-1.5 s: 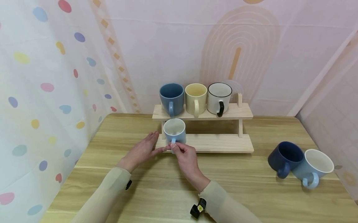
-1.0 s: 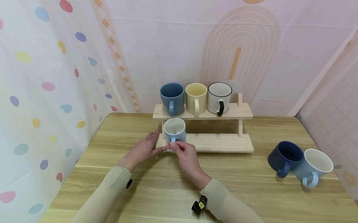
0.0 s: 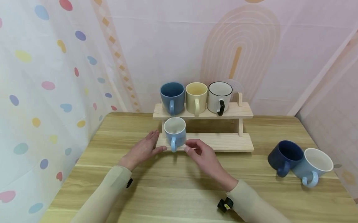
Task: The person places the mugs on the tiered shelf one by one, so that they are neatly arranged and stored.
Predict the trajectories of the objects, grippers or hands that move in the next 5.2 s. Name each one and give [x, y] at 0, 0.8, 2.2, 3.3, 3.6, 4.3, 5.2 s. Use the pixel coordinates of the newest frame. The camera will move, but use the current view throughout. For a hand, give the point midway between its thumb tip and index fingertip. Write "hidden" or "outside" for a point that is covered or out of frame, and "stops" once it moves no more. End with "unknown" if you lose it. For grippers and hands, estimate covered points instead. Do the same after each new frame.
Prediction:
navy blue mug: [286, 157] [286, 157] [286, 157] [286, 157] [286, 156] [285, 156] [281, 147]
right hand: [177, 144] [215, 143] [284, 153] [277, 164] [274, 164] [268, 164] [266, 160]

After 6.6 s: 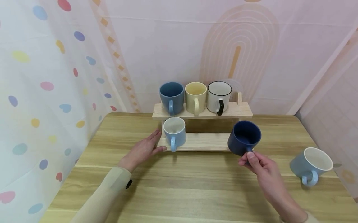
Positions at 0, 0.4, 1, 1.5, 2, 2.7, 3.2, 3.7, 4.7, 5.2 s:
navy blue mug: [244, 138] [233, 136] [216, 134] [206, 134] [200, 132] [197, 131] stops
right hand: [236, 155] [224, 153] [207, 150] [196, 148] [190, 145] [186, 143] [186, 141] [186, 143] [212, 142] [238, 139]

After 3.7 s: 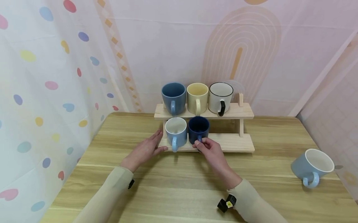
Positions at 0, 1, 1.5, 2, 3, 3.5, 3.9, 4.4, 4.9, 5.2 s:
light blue mug with white interior: [313, 165] [313, 165] [313, 165] [313, 165] [313, 165] [313, 165] [312, 164] [311, 163] [306, 152] [297, 145]
right hand: [188, 143] [213, 142] [239, 140] [275, 140] [332, 159] unknown

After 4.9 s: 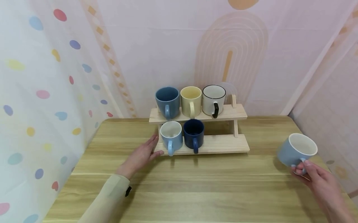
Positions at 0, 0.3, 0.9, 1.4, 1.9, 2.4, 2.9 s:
light blue mug with white interior: [298, 150] [289, 143] [259, 137] [239, 137] [225, 137] [219, 135] [215, 134]
right hand: [291, 165] [281, 160] [255, 154] [234, 151] [218, 149] [212, 147] [207, 145]

